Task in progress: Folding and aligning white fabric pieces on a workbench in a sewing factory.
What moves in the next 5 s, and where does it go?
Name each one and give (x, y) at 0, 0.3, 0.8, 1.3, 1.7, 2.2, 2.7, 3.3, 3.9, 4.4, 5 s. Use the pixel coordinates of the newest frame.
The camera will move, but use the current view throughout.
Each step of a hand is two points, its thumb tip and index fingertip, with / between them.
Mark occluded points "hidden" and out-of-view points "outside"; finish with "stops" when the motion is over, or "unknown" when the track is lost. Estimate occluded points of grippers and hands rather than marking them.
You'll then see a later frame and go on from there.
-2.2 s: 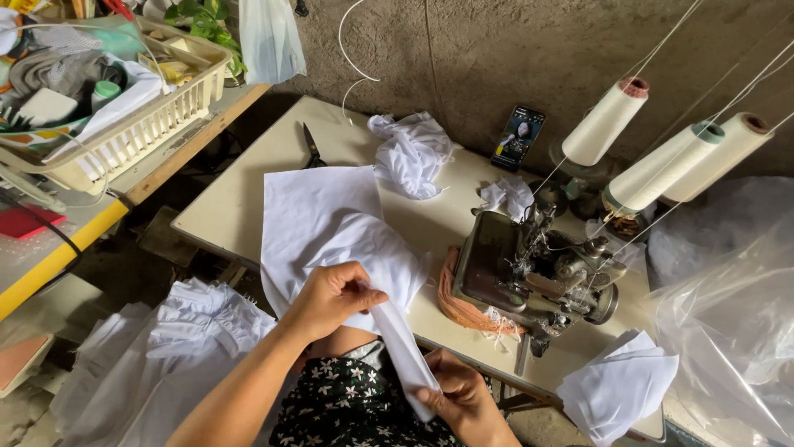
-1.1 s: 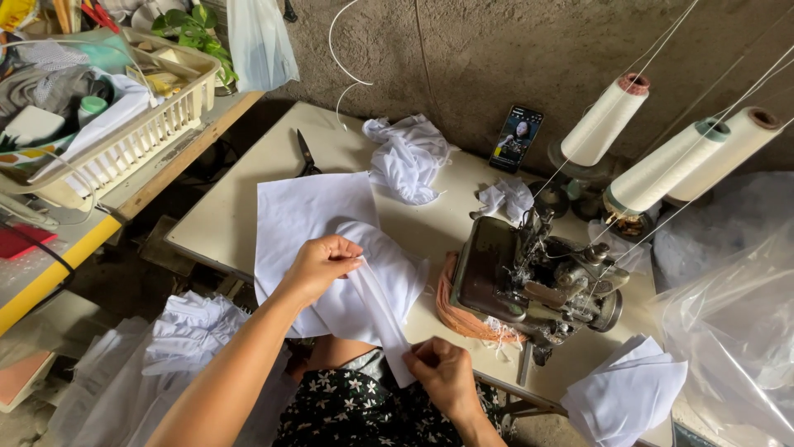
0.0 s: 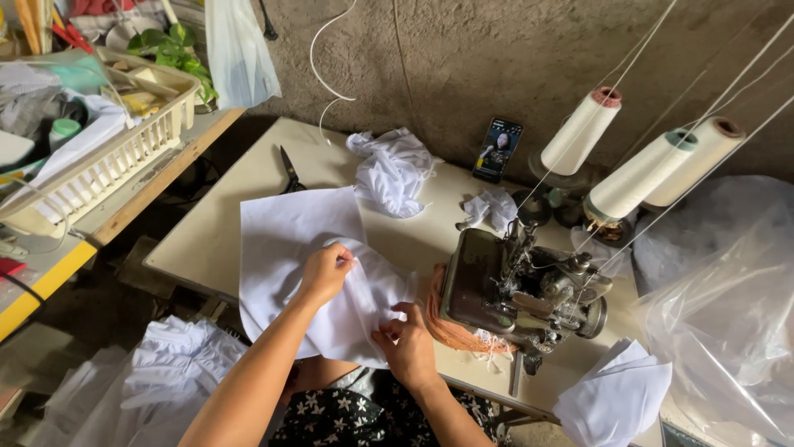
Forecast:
folded white fabric strip: (366, 304) (409, 315) (472, 370) (465, 418) (483, 379) (492, 337) (489, 357) (488, 365) (493, 307) (494, 295) (494, 277)
gathered white fabric piece: (357, 298) (381, 309) (422, 328) (417, 326) (410, 323) (425, 324) (429, 334) (424, 320) (428, 307) (432, 301) (434, 296)
left hand: (353, 262)/(350, 263) (419, 268)/(418, 266) (490, 312)/(494, 310) (517, 368)/(504, 316) (490, 350)/(510, 324) (484, 377)/(508, 371) (473, 406)/(497, 400) (490, 362)/(505, 347) (490, 351)/(503, 335) (488, 354)/(505, 329) (495, 345)/(505, 333)
right hand: (374, 335)/(383, 335) (403, 357)/(407, 363) (453, 424)/(459, 408) (463, 434)/(463, 423) (472, 421)/(468, 417) (516, 388)/(495, 373) (476, 405)/(467, 403) (508, 357)/(503, 337) stops

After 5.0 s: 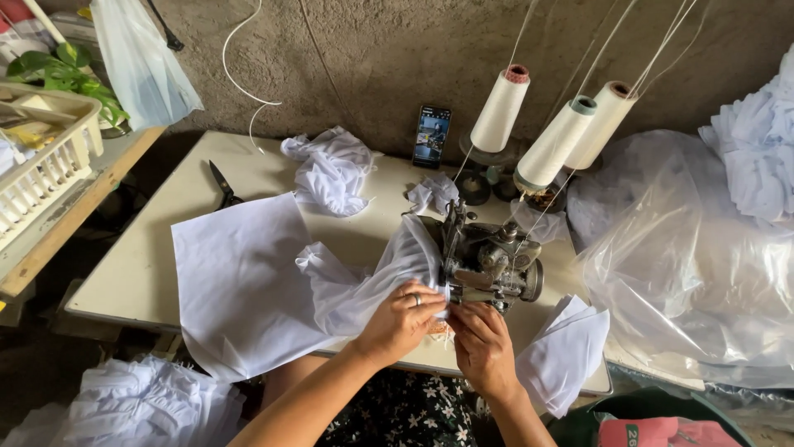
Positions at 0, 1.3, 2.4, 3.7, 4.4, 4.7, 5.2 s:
gathered white fabric piece: (375, 283) (359, 291) (305, 159) (296, 169) stops
white fabric panel with curved edge: (244, 284) (244, 284) (244, 284) (250, 286) (247, 286) (246, 287) (189, 221)
left hand: (441, 319)/(447, 305) (407, 303)/(405, 292) (331, 234)/(291, 200) (333, 333)/(331, 330) (325, 323)/(319, 320) (309, 310)/(312, 320) (252, 269)/(268, 250)
right hand: (451, 325)/(444, 314) (400, 369)/(403, 345) (372, 384)/(372, 366) (342, 335)/(346, 333) (328, 320)/(325, 311) (316, 328)/(312, 305) (337, 401)/(336, 309)

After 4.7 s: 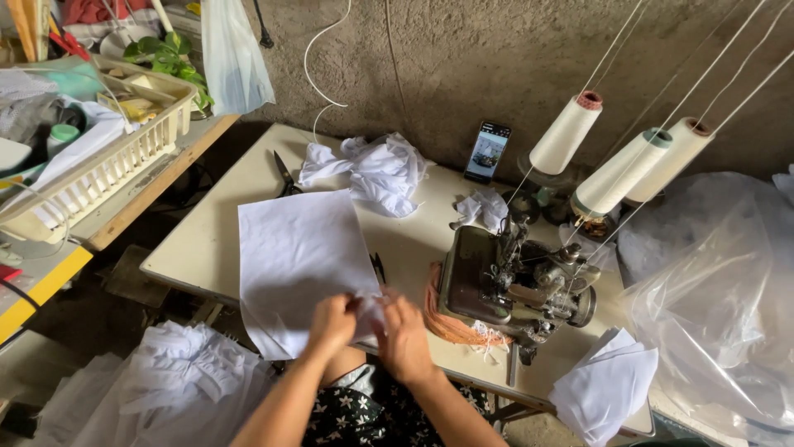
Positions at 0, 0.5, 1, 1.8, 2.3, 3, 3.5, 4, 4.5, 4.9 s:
white fabric panel with curved edge: (305, 269) (284, 200) (420, 366) (421, 336) (429, 341) (455, 347) (456, 326) (458, 315) (432, 298) (442, 346)
left hand: (357, 301)/(357, 311) (335, 251)/(351, 236) (443, 280)/(448, 276) (496, 341)/(499, 307) (516, 343)/(502, 300) (486, 282)/(492, 267) (474, 259)/(489, 226) (477, 218)/(475, 233) (410, 224)/(408, 232) (379, 320)/(382, 314)
right hand: (369, 318)/(369, 295) (407, 385)/(405, 300) (439, 378)/(436, 387) (465, 371)/(452, 371) (478, 371)/(463, 364) (472, 374)/(465, 376) (472, 376)/(460, 372) (474, 371)/(465, 369) (452, 313)/(444, 318) (503, 354)/(484, 339)

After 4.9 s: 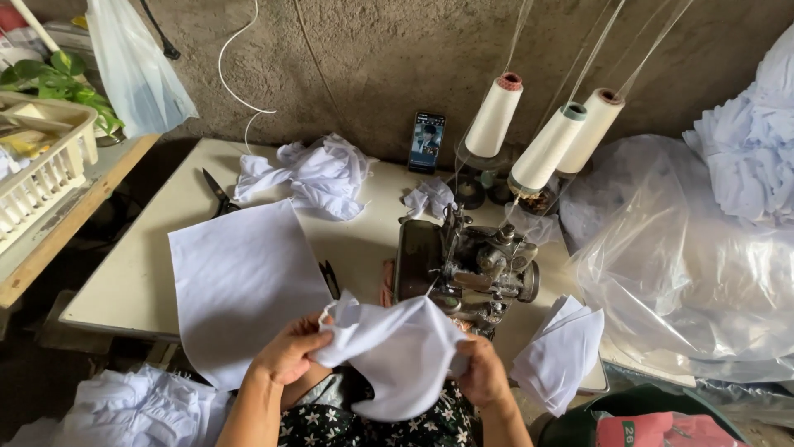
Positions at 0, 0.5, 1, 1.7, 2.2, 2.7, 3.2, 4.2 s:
white fabric panel with curved edge: (397, 348) (379, 366) (351, 358) (345, 332) (357, 336) (359, 339) (365, 331) (405, 326)
left hand: (330, 333)/(333, 326) (332, 285)/(337, 280) (285, 280)/(291, 285) (429, 330)/(443, 299) (460, 324)/(448, 289) (440, 313)/(441, 286) (431, 298)/(437, 276) (427, 240)/(421, 212)
right hand: (458, 345)/(438, 332) (425, 418)/(412, 396) (434, 340)/(431, 325) (405, 346)/(411, 307) (428, 343)/(409, 338) (430, 348)/(414, 338) (430, 350)/(418, 343) (433, 361)/(426, 364)

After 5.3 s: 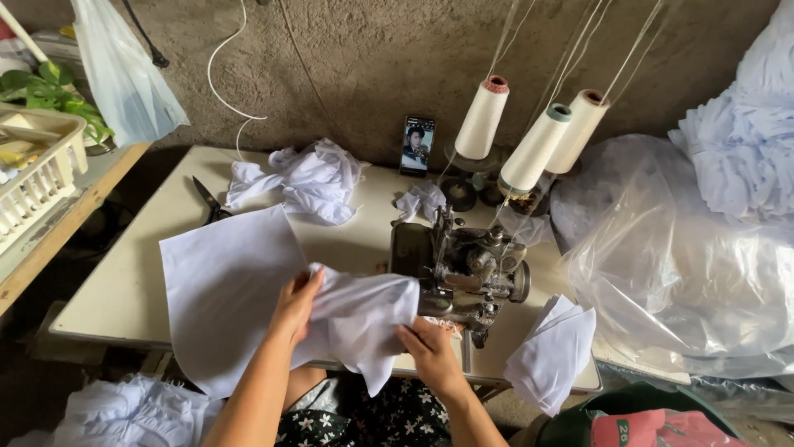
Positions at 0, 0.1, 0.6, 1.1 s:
white fabric panel with curved edge: (366, 317) (374, 333) (429, 360) (422, 408)
left hand: (323, 272)/(326, 276) (325, 300)/(332, 301) (344, 331)/(347, 328) (416, 372)/(417, 331)
right hand: (399, 332)/(396, 341) (420, 344)/(419, 354) (538, 426)/(531, 429) (416, 383)/(407, 366)

